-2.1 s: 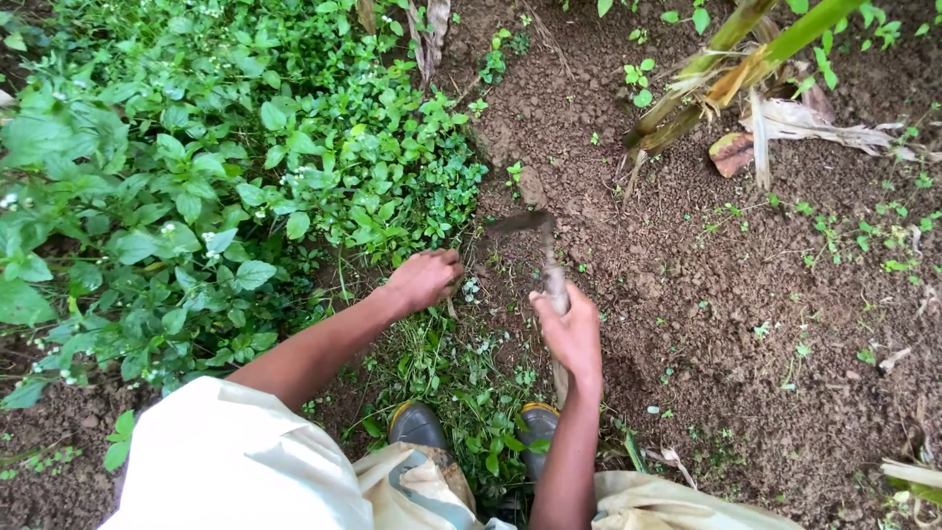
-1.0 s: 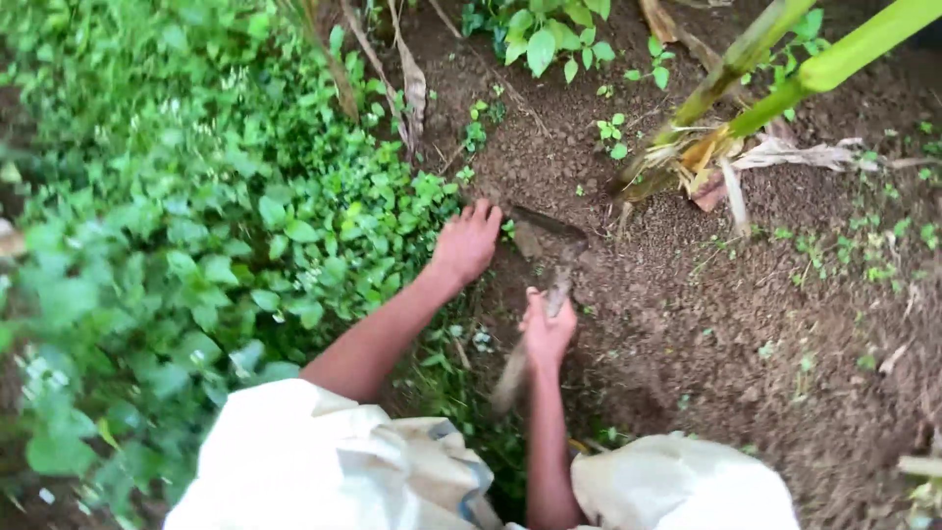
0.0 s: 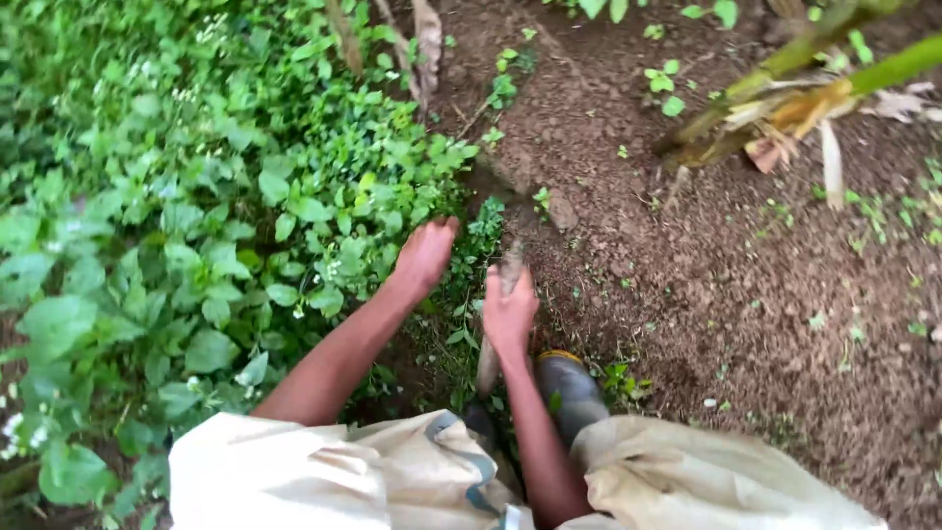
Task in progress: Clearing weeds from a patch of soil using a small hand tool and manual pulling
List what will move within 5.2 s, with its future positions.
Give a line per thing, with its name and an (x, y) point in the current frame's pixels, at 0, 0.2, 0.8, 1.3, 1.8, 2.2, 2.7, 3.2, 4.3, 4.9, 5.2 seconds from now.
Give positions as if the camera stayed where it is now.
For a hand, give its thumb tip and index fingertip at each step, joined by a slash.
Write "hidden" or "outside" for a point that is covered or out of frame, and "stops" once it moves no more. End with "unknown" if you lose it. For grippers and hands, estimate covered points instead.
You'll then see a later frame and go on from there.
small hand hoe with wooden handle: (509, 274) (504, 284) (555, 288) (519, 289) (511, 291) (517, 291) (518, 291) (507, 295) (531, 301) (534, 301) (521, 302)
left hand: (443, 240)/(452, 239) (443, 244)/(454, 237) (482, 240)/(488, 230) (461, 245)/(472, 248) (456, 252)/(465, 255) (454, 258)/(460, 261) (450, 259)/(457, 258) (436, 264)/(440, 270) (486, 257)/(488, 262) (475, 263)/(472, 267) (460, 274)/(458, 278)
right hand: (495, 270)/(498, 274) (488, 287)/(495, 292) (537, 281)/(535, 291) (508, 295)/(508, 299) (499, 293)/(503, 299) (503, 294)/(508, 299) (506, 294)/(506, 295) (495, 300)/(498, 305) (520, 304)/(521, 308) (521, 299)/(527, 302) (506, 310)/(510, 308)

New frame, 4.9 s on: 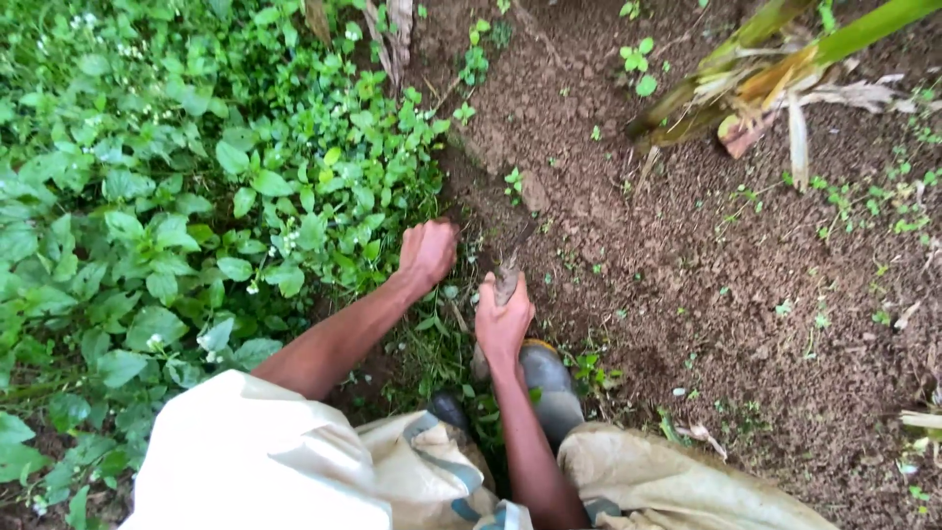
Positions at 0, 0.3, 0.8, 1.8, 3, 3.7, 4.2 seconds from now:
small hand hoe with wooden handle: (505, 283) (493, 284) (516, 279) (479, 292) (493, 282) (489, 299) (485, 297)
left hand: (448, 246)/(446, 250) (433, 257)/(432, 262) (481, 263)/(454, 245) (424, 260)/(427, 266) (421, 269)/(425, 275) (417, 258)/(428, 250) (405, 234)/(408, 225)
right hand: (492, 279)/(499, 283) (477, 292)/(482, 290) (500, 283)/(503, 291) (470, 302)/(474, 295) (476, 286)/(481, 282) (482, 306)/(487, 304) (475, 309)/(481, 306)

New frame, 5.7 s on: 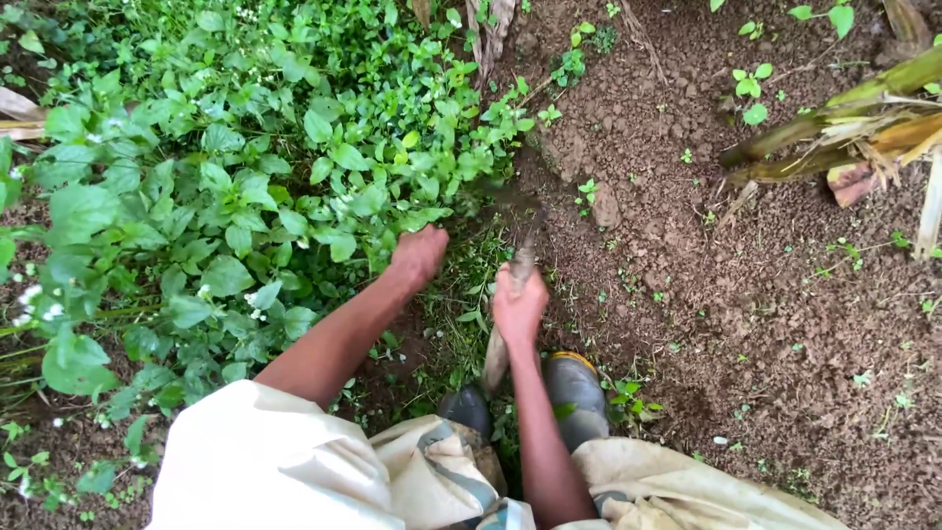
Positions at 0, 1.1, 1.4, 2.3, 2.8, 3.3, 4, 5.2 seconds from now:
small hand hoe with wooden handle: (520, 274) (478, 273) (513, 278) (546, 265) (517, 275) (509, 248) (513, 253) (485, 259)
left hand: (431, 256)/(433, 259) (429, 280)/(429, 276) (441, 300)/(442, 301) (480, 190)/(517, 155) (469, 201)/(470, 190) (464, 210)/(468, 214) (464, 228)/(467, 227) (456, 234)/(460, 236)
right hand: (506, 270)/(504, 272) (465, 280)/(466, 281) (501, 277)/(502, 278) (529, 270)/(534, 268) (498, 280)/(509, 284) (496, 256)/(501, 251) (502, 258)/(504, 258) (473, 274)/(480, 260)

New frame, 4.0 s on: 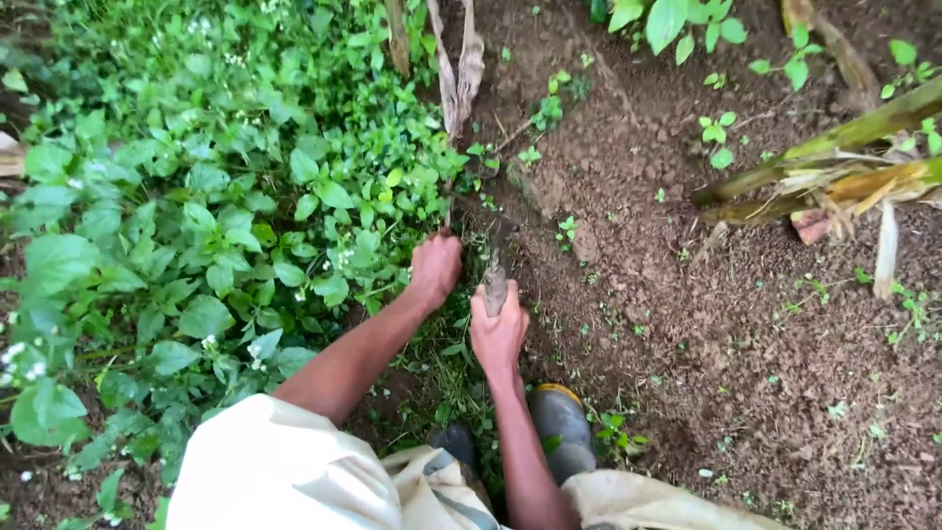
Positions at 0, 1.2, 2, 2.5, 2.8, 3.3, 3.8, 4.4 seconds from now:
small hand hoe with wooden handle: (495, 289) (467, 294) (482, 294) (479, 292) (486, 283) (489, 276) (482, 275) (458, 327)
left hand: (447, 262)/(450, 260) (439, 268)/(444, 269) (429, 290)/(428, 290) (435, 272)/(437, 239) (422, 280)/(419, 249) (418, 293)/(421, 292) (406, 296)/(409, 301) (416, 278)/(422, 262)
right hand: (484, 293)/(486, 293) (456, 309)/(462, 295) (468, 306)/(477, 299) (461, 307)/(476, 295) (470, 289)/(478, 284) (469, 281)/(473, 277) (459, 282)/(469, 280) (439, 327)/(441, 333)

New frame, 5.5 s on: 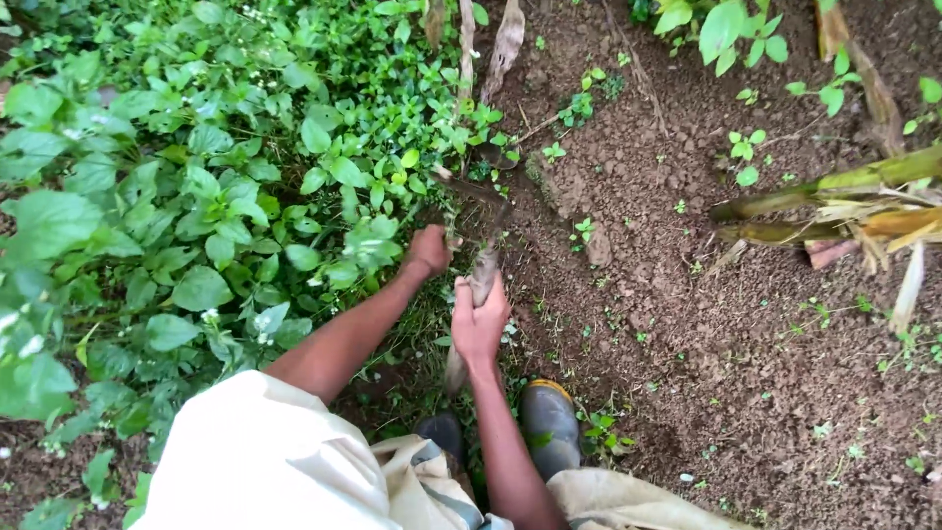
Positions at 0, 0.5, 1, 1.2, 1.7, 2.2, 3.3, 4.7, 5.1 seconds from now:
small hand hoe with wooden handle: (483, 275) (477, 267) (493, 274) (489, 278) (492, 283) (448, 288) (435, 335) (459, 318) (440, 326)
left hand: (456, 250)/(453, 250) (436, 264)/(441, 273) (423, 262)/(427, 269) (428, 265)/(431, 271) (401, 277)/(402, 281) (370, 272)/(370, 276) (353, 358)/(360, 364) (407, 324)/(411, 324) (398, 332)/(403, 331)
right hand: (464, 282)/(466, 284) (457, 277)/(468, 267) (473, 284)/(495, 266) (472, 285)/(485, 280) (476, 292)/(481, 290) (431, 279)/(430, 280) (417, 314)/(423, 318) (446, 331)/(457, 324) (428, 339)/(434, 334)

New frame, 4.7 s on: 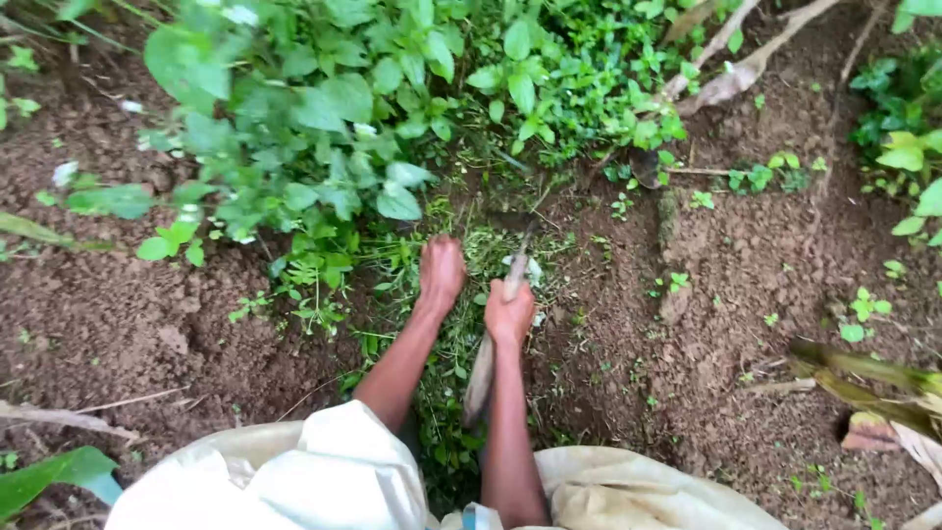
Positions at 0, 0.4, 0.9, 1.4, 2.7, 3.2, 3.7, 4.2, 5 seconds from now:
small hand hoe with wooden handle: (514, 280) (491, 275) (545, 285) (490, 301) (513, 284) (512, 289) (494, 291) (464, 271) (463, 299)
bunch of uprooted green weeds: (405, 265) (405, 265) (405, 265) (405, 265) (405, 265) (406, 301) (380, 347) stops
left hand: (457, 254)/(459, 257) (447, 256)/(450, 257) (467, 272)/(463, 263) (443, 267)/(443, 265) (419, 258)/(421, 253) (457, 296)/(461, 298) (439, 276)/(429, 252) (428, 275)/(435, 277) (414, 321)/(397, 279)
right hand: (498, 282)/(506, 283) (475, 278)/(479, 278) (538, 264)/(540, 268) (478, 289)/(474, 300) (499, 263)/(497, 271) (497, 283)/(496, 287) (478, 292)/(478, 295) (444, 271)/(448, 273) (451, 310)/(450, 306)

